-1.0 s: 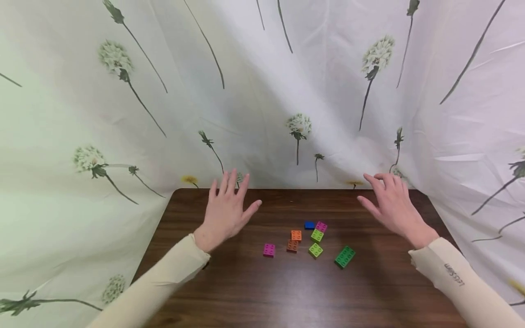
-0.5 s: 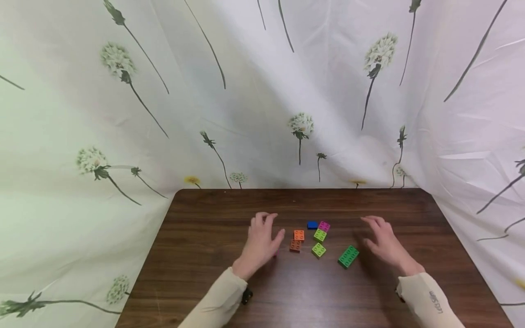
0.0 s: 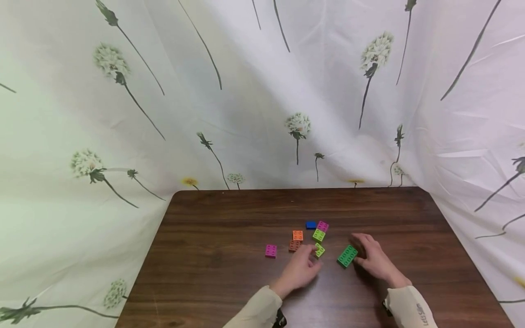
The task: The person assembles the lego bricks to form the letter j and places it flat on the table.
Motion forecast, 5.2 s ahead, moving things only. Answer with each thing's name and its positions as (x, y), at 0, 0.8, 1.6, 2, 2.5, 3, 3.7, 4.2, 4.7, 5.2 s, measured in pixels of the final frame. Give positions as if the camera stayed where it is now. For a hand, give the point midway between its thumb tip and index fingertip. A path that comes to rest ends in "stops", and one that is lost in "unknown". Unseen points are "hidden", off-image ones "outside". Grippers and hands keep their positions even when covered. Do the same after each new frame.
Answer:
long dark green lego brick: (348, 256) (343, 259) (330, 263) (321, 264) (309, 265) (303, 265) stops
left hand: (309, 256) (320, 265) (316, 267) (309, 267) (296, 267) (288, 268) (286, 267) (277, 257) (262, 252) (265, 252)
right hand: (343, 246) (335, 256) (322, 262) (312, 265) (303, 267) (299, 268) (293, 266) stops

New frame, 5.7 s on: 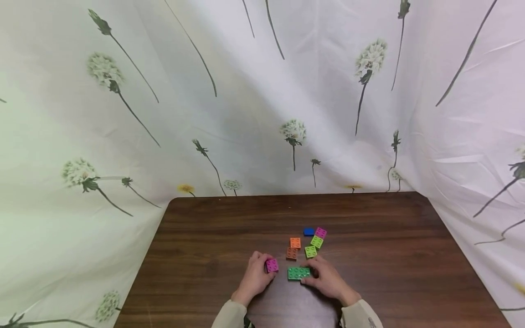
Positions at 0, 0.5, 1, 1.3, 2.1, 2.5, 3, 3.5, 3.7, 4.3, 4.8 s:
magenta square lego brick: (272, 265) (274, 267) (281, 271) (283, 271) (286, 271) stops
left hand: (263, 267) (267, 269) (274, 273) (277, 273) (282, 272) stops

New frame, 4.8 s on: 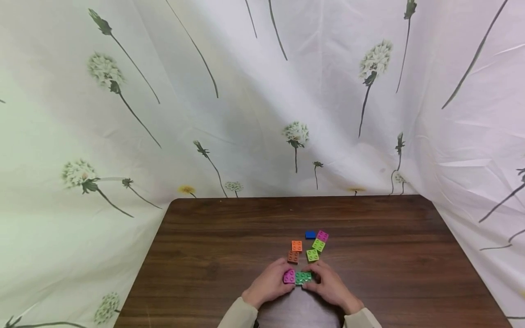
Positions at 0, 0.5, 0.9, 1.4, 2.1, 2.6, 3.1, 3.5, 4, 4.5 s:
lime green square lego brick: (313, 255) (313, 255) (313, 255) (313, 259) (317, 262) (319, 264) (315, 273) (315, 274) (312, 274) (310, 275)
right hand: (291, 278) (297, 274) (301, 259) (300, 261) (303, 263) (303, 263) (299, 272) (298, 273) (294, 273) (292, 274)

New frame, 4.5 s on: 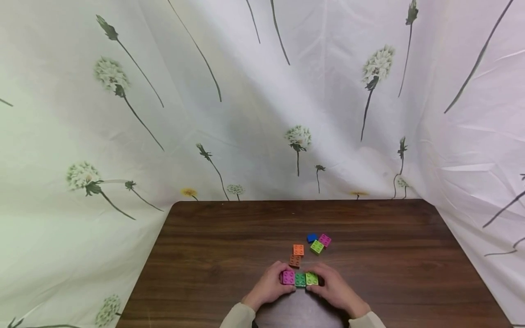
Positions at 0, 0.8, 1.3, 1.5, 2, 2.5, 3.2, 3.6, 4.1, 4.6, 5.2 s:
brown square lego brick: (294, 261) (294, 261) (294, 261) (294, 261) (294, 261) (294, 260) (296, 259) (299, 259) (300, 258) (305, 256) (310, 266)
right hand: (294, 278) (293, 280) (291, 280) (294, 273) (289, 259) (283, 258) (285, 259) (288, 259) (288, 260) (292, 255) (296, 268)

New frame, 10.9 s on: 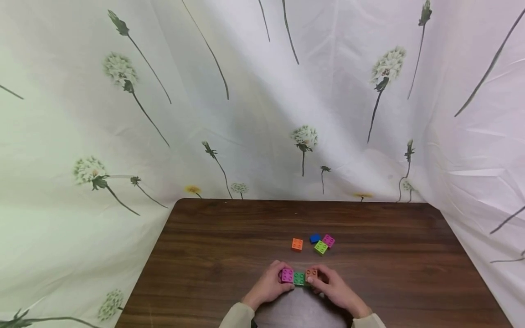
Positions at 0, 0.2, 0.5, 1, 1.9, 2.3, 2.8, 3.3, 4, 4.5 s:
orange square lego brick: (297, 244) (297, 244) (297, 244) (297, 244) (297, 244) (299, 247) (302, 251) (304, 251) (311, 250) (315, 250)
right hand: (297, 272) (297, 272) (296, 273) (300, 262) (285, 245) (286, 247) (290, 251) (292, 252) (298, 251) (302, 250)

